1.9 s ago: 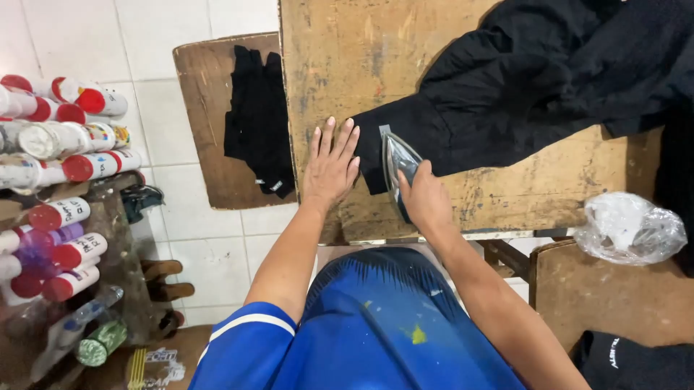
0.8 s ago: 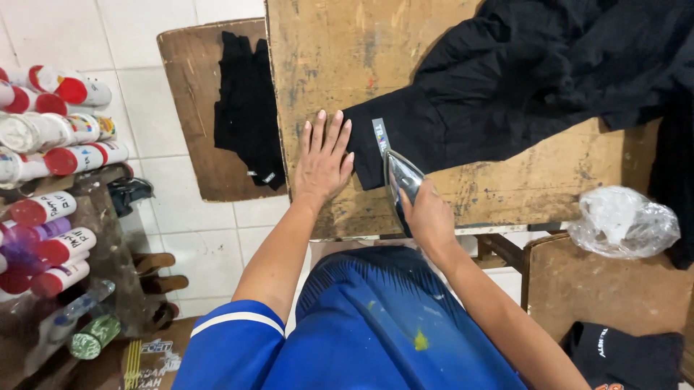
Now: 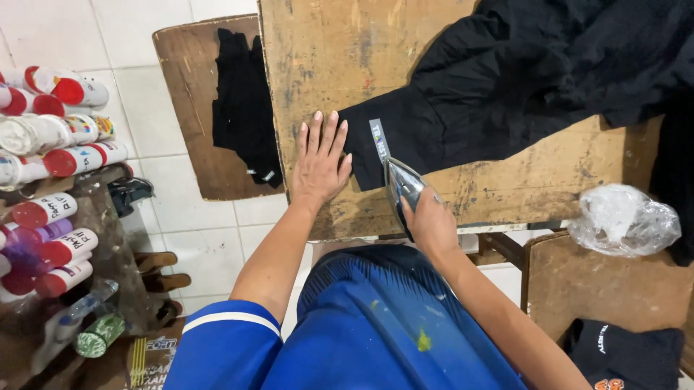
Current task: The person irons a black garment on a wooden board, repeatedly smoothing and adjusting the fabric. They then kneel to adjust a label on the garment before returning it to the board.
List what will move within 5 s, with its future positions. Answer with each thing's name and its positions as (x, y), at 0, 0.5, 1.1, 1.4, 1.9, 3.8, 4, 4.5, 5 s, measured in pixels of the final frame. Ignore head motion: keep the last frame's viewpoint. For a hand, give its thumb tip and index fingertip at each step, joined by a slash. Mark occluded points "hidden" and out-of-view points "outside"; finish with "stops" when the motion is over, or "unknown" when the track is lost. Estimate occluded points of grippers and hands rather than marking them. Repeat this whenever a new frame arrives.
clothes iron: (407, 194) (442, 222) (664, 332) (664, 334) (627, 335) (609, 324) stops
black T-shirt with sleeve label: (523, 81) (523, 81) (523, 81) (523, 81) (523, 81) (454, 202) (439, 142) (421, 129) (416, 147)
left hand: (352, 154)/(347, 120) (349, 161)/(341, 125) (353, 185)/(334, 161) (356, 171)/(342, 154) (345, 160)/(347, 163) (216, 298)/(245, 276) (280, 149)/(301, 126) (338, 221)/(323, 213) (181, 302)/(187, 309)
right hand: (402, 199)/(424, 208) (435, 222)/(455, 222) (667, 333)/(667, 329) (658, 351)/(640, 336) (596, 339)/(585, 349) unknown

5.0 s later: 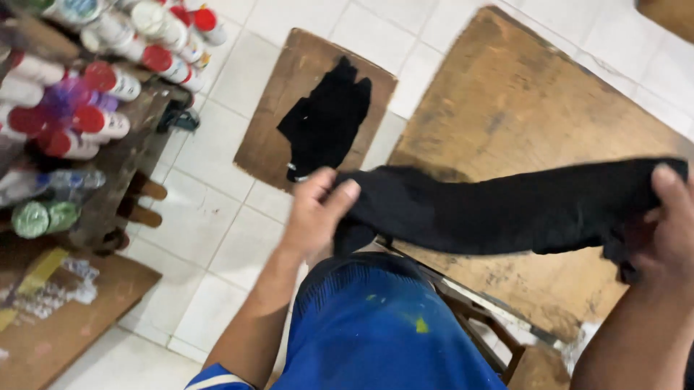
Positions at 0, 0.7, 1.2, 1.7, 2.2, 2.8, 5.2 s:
black T-shirt with sleeve label: (493, 211) (333, 90) (327, 111) stops
left hand: (354, 185)/(348, 195) (287, 186)/(285, 189) (278, 244)/(269, 240) (376, 201)/(374, 182) (443, 244)/(449, 211) (454, 245)/(445, 212) outside
right hand: (649, 174)/(654, 172) (417, 48)/(427, 27) (509, 207)/(513, 203) (490, 259)/(488, 254) (520, 268)/(513, 257) outside unknown

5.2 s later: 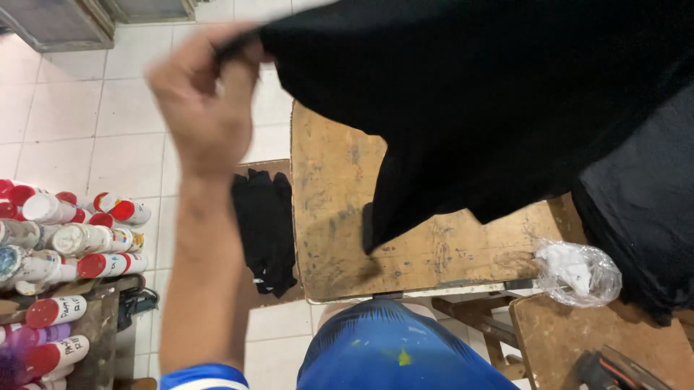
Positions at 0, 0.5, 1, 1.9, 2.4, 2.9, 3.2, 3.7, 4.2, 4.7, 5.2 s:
plain black T-shirt: (477, 97) (525, 48) (437, 171) (422, 163) (424, 155) (425, 152) (424, 158) (431, 170) (432, 176) (432, 173) (434, 166)
left hand: (253, 49)/(269, 41) (311, 59)/(319, 42) (338, 241)/(341, 232) (360, 239)/(345, 231) (344, 228)/(334, 228) (341, 217)/(328, 207) (348, 245)/(331, 224) (341, 254)/(334, 235) (339, 257)/(332, 240) (342, 233)/(335, 219) (344, 216)/(339, 214)

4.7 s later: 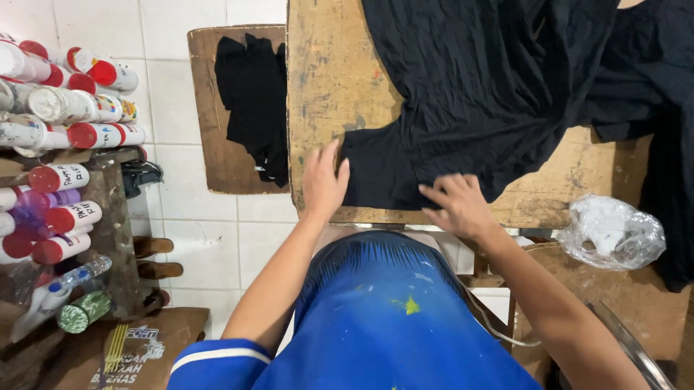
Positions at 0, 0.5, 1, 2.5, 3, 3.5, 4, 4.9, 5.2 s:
clothes iron: (627, 344) (627, 344) (627, 344) (627, 344) (627, 344) (621, 362) (567, 334) (330, 149) (326, 137)
plain black T-shirt: (477, 92) (482, 78) (475, 80) (471, 104) stops
left hand: (344, 162)/(338, 142) (351, 134)/(346, 131) (346, 122)/(345, 116) (395, 220)/(417, 187) (393, 227)/(413, 197) (385, 258)/(401, 232) (348, 216)/(339, 190) (331, 212)/(323, 174) (333, 212)/(323, 173)
right hand: (426, 207)/(423, 191) (413, 105)/(413, 99) (401, 165)/(398, 132) (452, 245)/(449, 228) (510, 353)/(519, 349) (597, 354)/(601, 358) (556, 284)/(539, 291) (358, 174)/(375, 184) (358, 171)/(375, 183)

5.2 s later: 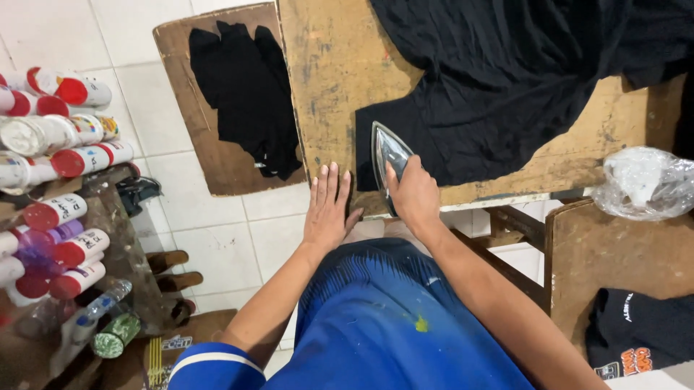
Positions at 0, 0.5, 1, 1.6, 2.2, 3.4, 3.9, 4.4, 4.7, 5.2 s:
clothes iron: (390, 160) (409, 220) (594, 321) outside (686, 284) stops
plain black T-shirt: (493, 67) (493, 67) (493, 67) (493, 67) (493, 67) (543, 19) (608, 16) (693, 12) outside (564, 43)
left hand: (364, 210)/(348, 172) (364, 216)/(346, 176) (371, 217)/(357, 195) (364, 193)/(363, 193) (377, 187)/(368, 182) (467, 95)/(465, 88) unknown
right hand: (388, 167)/(407, 175) (395, 204)/(415, 205) (569, 267)/(565, 270) (684, 316)/(672, 301) (573, 258)/(568, 262) (650, 80)/(646, 89) unknown

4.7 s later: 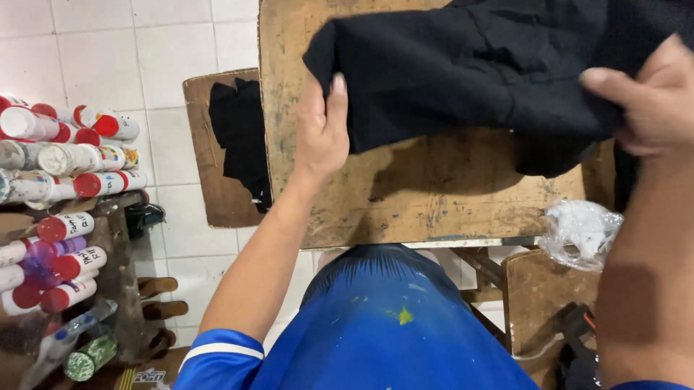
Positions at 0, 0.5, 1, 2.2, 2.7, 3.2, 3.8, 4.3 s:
plain black T-shirt: (499, 70) (467, 105) (456, 104) (456, 113) stops
left hand: (340, 88)/(336, 55) (340, 169)/(331, 151) (341, 180)/(322, 160) (362, 200)/(355, 171) (361, 199)/(361, 172) (363, 198)/(369, 168) (365, 203)/(369, 171) (364, 203)/(362, 167)
right hand: (576, 82)/(626, 73) (480, 130)/(484, 114) (454, 141)/(461, 120) (366, 208)/(368, 170) (371, 209)/(367, 179) (386, 200)/(395, 199) (378, 204)/(374, 171) (380, 197)/(378, 164)

